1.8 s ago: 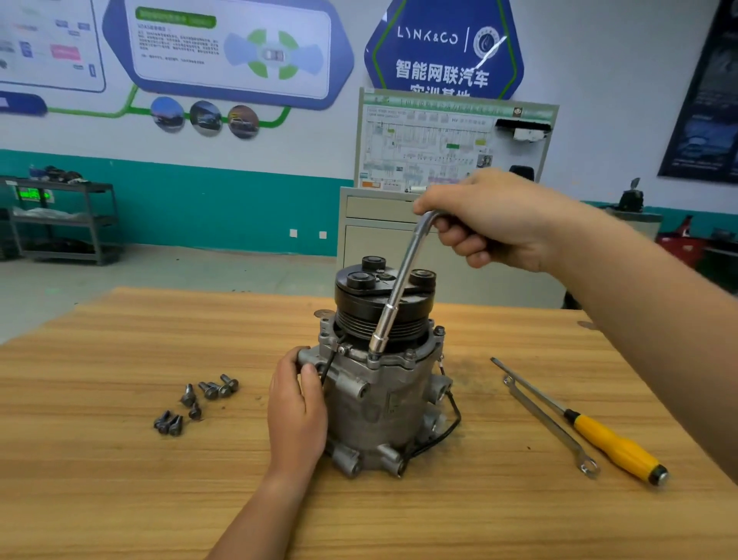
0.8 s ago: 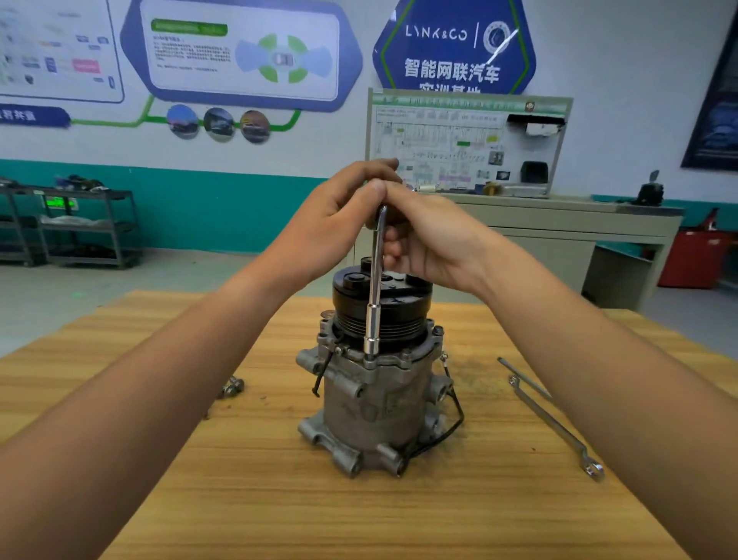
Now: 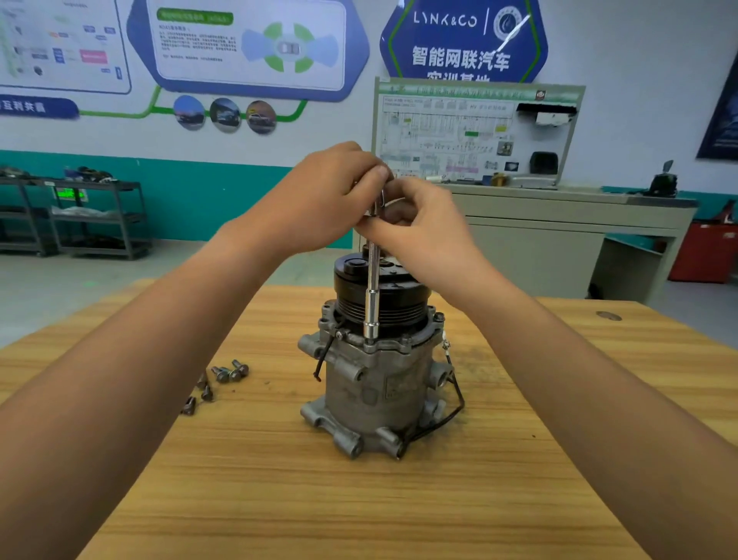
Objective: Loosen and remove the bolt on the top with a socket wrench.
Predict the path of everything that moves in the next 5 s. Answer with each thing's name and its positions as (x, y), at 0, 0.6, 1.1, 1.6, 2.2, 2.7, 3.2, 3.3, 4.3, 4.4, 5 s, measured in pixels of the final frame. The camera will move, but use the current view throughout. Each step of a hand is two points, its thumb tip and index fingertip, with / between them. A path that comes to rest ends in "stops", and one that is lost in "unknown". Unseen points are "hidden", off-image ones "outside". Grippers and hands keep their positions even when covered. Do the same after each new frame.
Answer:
left hand: (379, 162)/(380, 188) (407, 171)/(411, 187) (392, 173)/(420, 164) (397, 168)/(425, 147) (381, 163)/(400, 165) (418, 169)/(424, 175) (374, 162)/(407, 157) (397, 164)/(423, 154) (342, 155)/(351, 163) (355, 145)/(384, 152) (398, 157)/(413, 179)
right hand: (351, 215)/(364, 198) (360, 215)/(355, 224) (352, 211)/(355, 218) (353, 213)/(351, 228) (354, 229)/(357, 243) (349, 234)/(350, 240) (365, 223)/(356, 231) (352, 230)/(349, 241) (348, 237)/(346, 240) (354, 235)/(345, 240) (345, 243)/(367, 243)

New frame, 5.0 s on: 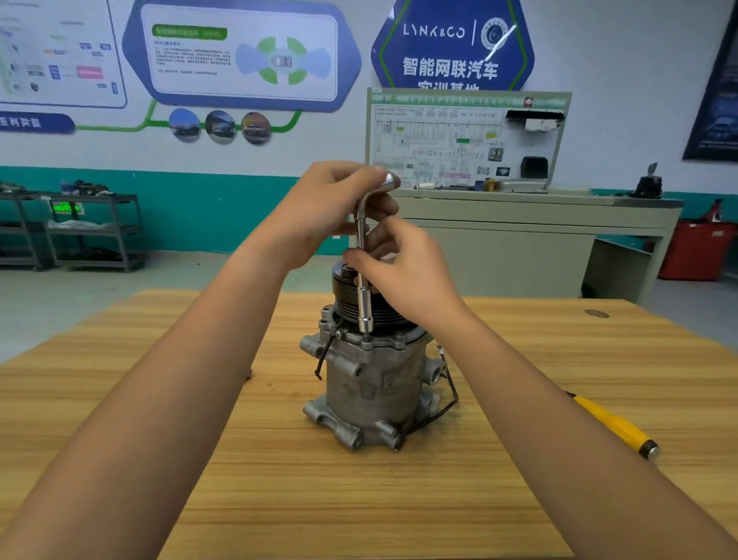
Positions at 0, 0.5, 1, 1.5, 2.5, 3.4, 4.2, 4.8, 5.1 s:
L-shaped chrome socket wrench: (362, 252) (376, 248) (400, 236) (402, 265) (405, 264) (405, 265) (396, 264) (397, 260) (404, 262)
short metal bolt: (367, 337) (368, 332) (264, 366) (172, 396) (184, 403) hidden hidden hidden hidden
left hand: (388, 170)/(402, 190) (361, 315)/(366, 307) (370, 315)/(367, 316) (166, 396)/(163, 388) (178, 403)/(181, 397) (392, 189)/(419, 173) (391, 173)/(432, 175) (430, 188)/(441, 193) (403, 180)/(422, 174)
right hand: (342, 248)/(361, 248) (368, 232)/(363, 217) (393, 220)/(394, 205) (389, 255)/(393, 248) (393, 253)/(388, 260) (397, 231)/(392, 223) (383, 236)/(372, 247) (378, 248)/(375, 259) (390, 251)/(385, 260)

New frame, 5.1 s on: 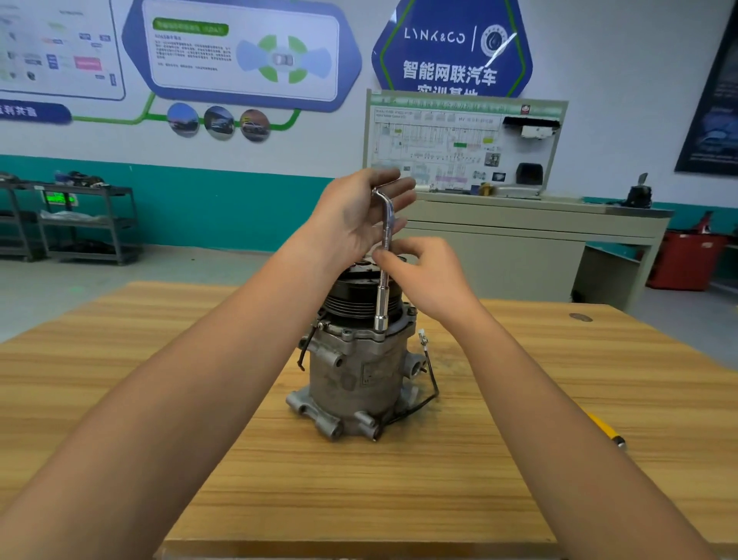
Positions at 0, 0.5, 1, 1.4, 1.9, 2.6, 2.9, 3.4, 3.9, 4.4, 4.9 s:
left hand: (386, 178)/(404, 173) (415, 186)/(409, 196) (381, 172)/(408, 181) (389, 170)/(388, 189) (413, 189)/(430, 180) (414, 185)/(421, 194) (394, 174)/(415, 180) (423, 184)/(430, 191) (392, 172)/(409, 171) (385, 162)/(401, 179) (413, 175)/(419, 186)
right hand: (372, 246)/(367, 255) (354, 251)/(365, 268) (381, 254)/(385, 278) (381, 244)/(387, 254) (369, 255)/(381, 283) (365, 266)/(373, 281) (372, 263)/(369, 264) (368, 272)/(369, 267) (365, 272)/(372, 280) (375, 269)/(376, 254) (370, 269)/(366, 273)

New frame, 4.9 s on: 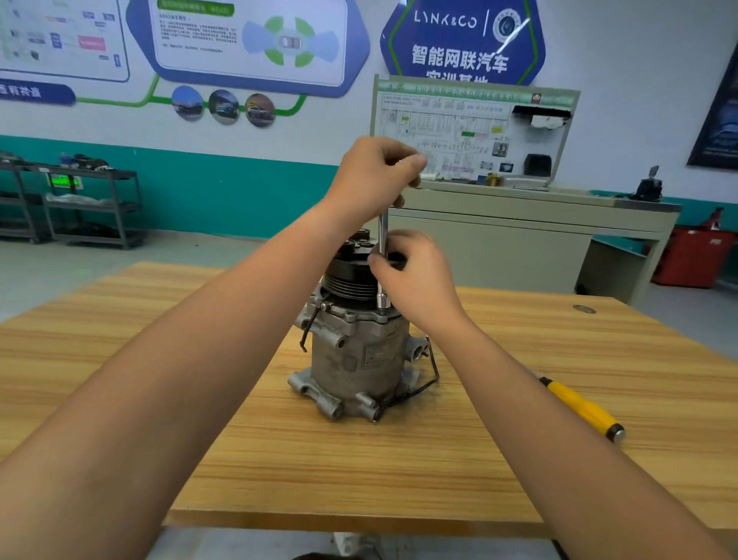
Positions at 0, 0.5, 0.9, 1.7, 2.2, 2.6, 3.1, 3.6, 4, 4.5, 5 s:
left hand: (420, 155)/(425, 167) (375, 151)/(392, 135) (405, 160)/(429, 136) (404, 207)/(413, 210) (402, 206)/(399, 206) (399, 210)/(405, 212) (402, 212)/(393, 218) (406, 217)/(394, 222) (402, 212)/(403, 217) (406, 219)/(392, 222) (401, 206)/(399, 206)
right hand: (374, 250)/(369, 255) (370, 235)/(374, 228) (372, 233)/(372, 235) (378, 231)/(384, 239) (378, 231)/(382, 234) (374, 229)/(378, 229) (375, 229)/(376, 224) (374, 233)/(377, 226) (370, 236)/(377, 235) (370, 240)/(374, 235) (370, 233)/(367, 229)

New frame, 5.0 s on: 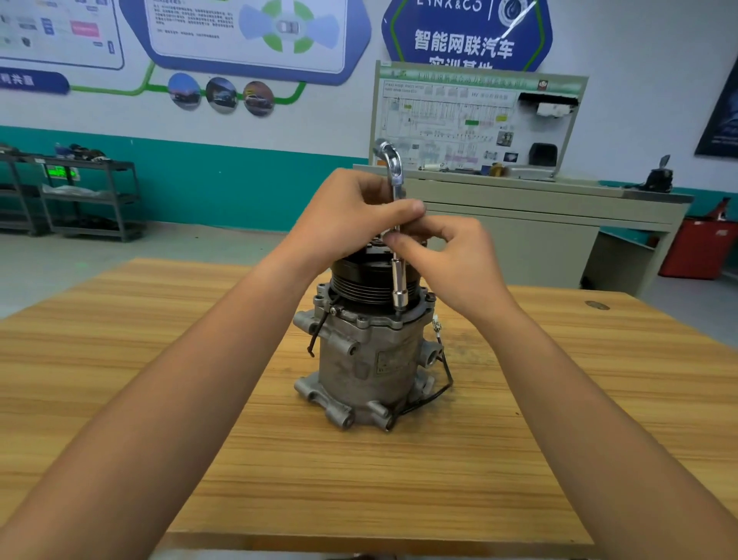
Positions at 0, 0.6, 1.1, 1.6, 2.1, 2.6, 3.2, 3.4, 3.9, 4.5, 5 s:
L-shaped chrome socket wrench: (398, 226) (473, 200) (465, 222) (452, 230) (451, 227) (442, 231) (442, 230) (442, 232) (440, 230) (439, 230) (434, 230)
short metal bolt: (399, 313) (399, 306) (216, 311) hidden hidden hidden hidden hidden hidden hidden hidden
left hand: (420, 201)/(418, 202) (409, 301)/(400, 284) (229, 311)/(224, 304) (156, 412)/(143, 406) (196, 391)/(180, 384) (196, 391)/(184, 380) (211, 321)/(200, 319) (339, 190)/(346, 176) (467, 164)/(437, 183) (488, 167)/(459, 198) (436, 156)/(455, 158)
right hand: (385, 231)/(382, 227) (454, 208)/(460, 197) (452, 229)/(454, 222) (438, 234)/(442, 229) (432, 238)/(436, 237) (427, 241)/(423, 234) (428, 241)/(421, 232) (430, 242)/(423, 230) (429, 228)/(439, 221) (427, 213)/(434, 239) (426, 216)/(424, 224)

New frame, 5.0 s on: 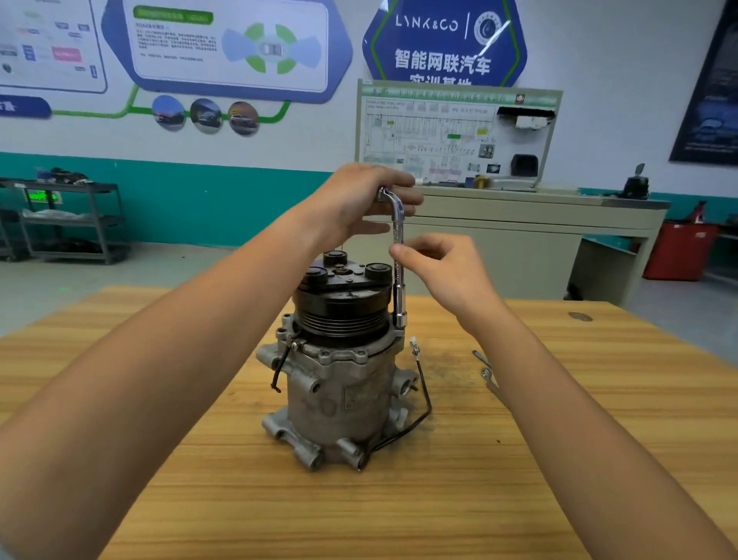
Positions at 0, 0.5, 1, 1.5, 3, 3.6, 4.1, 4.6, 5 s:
L-shaped chrome socket wrench: (399, 256) (401, 257) (399, 260) (400, 257) (402, 285) (401, 261) (401, 280) (399, 258) (401, 255)
left hand: (397, 181)/(417, 182) (434, 184)/(461, 195) (451, 168)/(446, 204) (385, 181)/(401, 193) (456, 176)/(447, 184) (399, 176)/(414, 173) (435, 176)/(420, 192) (403, 178)/(418, 173) (403, 175)/(416, 178)
right hand: (388, 243)/(387, 251) (383, 248)/(386, 268) (383, 241)/(398, 274) (387, 242)/(392, 268) (392, 241)/(414, 271) (394, 243)/(386, 251) (388, 246)/(389, 278) (392, 238)/(371, 245) (390, 251)/(390, 253)

